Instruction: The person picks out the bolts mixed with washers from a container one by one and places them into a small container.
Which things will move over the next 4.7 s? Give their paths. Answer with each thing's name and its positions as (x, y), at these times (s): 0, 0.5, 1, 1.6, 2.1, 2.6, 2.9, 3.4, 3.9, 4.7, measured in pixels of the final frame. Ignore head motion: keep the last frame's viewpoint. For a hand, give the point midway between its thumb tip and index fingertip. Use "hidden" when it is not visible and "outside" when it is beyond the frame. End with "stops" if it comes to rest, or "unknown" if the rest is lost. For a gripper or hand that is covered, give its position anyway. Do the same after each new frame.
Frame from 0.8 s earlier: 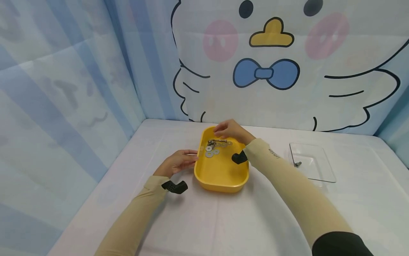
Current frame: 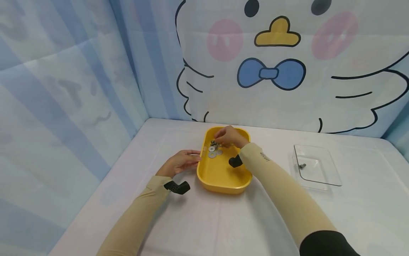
long thin silver bolt: hidden hidden (218, 148) (219, 148) (219, 149) (219, 148) (219, 148) (219, 147) (216, 142) (214, 139)
right hand: (216, 140) (218, 143) (222, 146) (223, 148) (222, 149) (221, 149) (222, 149) (222, 148) (220, 144) (216, 140)

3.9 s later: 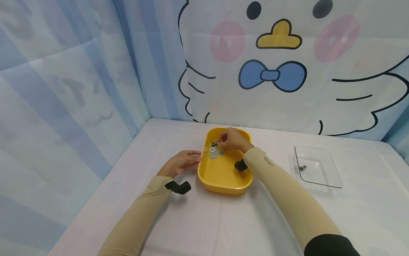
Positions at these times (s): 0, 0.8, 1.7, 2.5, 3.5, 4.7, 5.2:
long thin silver bolt: (217, 143) (215, 140) (215, 138) (231, 136) (286, 138) (317, 156) (320, 160)
right hand: (221, 145) (217, 140) (217, 139) (234, 137) (289, 141) (320, 159) (322, 162)

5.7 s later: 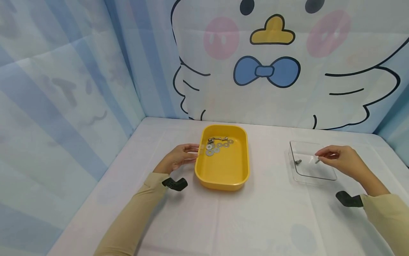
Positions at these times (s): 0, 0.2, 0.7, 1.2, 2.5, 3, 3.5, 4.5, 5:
long thin silver bolt: (318, 161) (318, 162) (306, 173) stops
right hand: (317, 156) (316, 156) (315, 155) (313, 153) (269, 133) (247, 129) (227, 130) (212, 139) (211, 142)

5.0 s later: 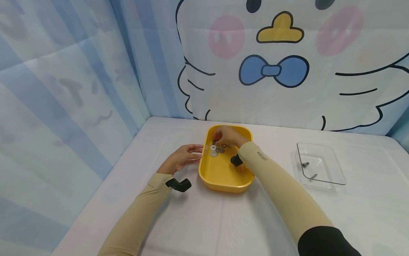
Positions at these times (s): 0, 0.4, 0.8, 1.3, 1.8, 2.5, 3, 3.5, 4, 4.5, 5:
short thick hex bolt: (214, 143) (215, 145) (215, 146) (214, 146) (213, 145) (213, 143) (213, 139) (215, 133) (217, 124) (226, 117) (241, 123)
right hand: (215, 142) (216, 145) (217, 147) (216, 147) (215, 145) (213, 144) (213, 137) (215, 129) (219, 120) (228, 113) (241, 118)

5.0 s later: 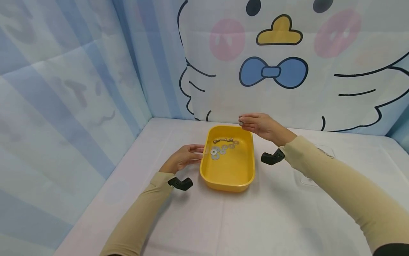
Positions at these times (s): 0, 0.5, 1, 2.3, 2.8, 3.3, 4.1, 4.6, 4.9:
short thick hex bolt: (241, 123) (260, 133) (284, 139) hidden hidden (312, 179) stops
right hand: (241, 119) (260, 128) (285, 134) unknown

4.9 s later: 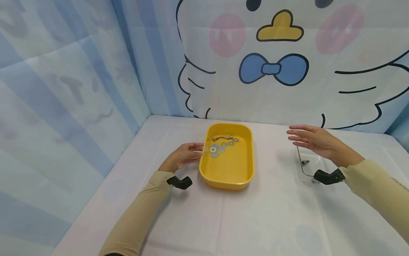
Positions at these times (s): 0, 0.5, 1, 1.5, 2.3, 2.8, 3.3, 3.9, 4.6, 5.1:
right hand: (292, 130) (262, 125) (238, 124) (227, 129) (221, 134) (219, 134) (216, 133) (212, 133) stops

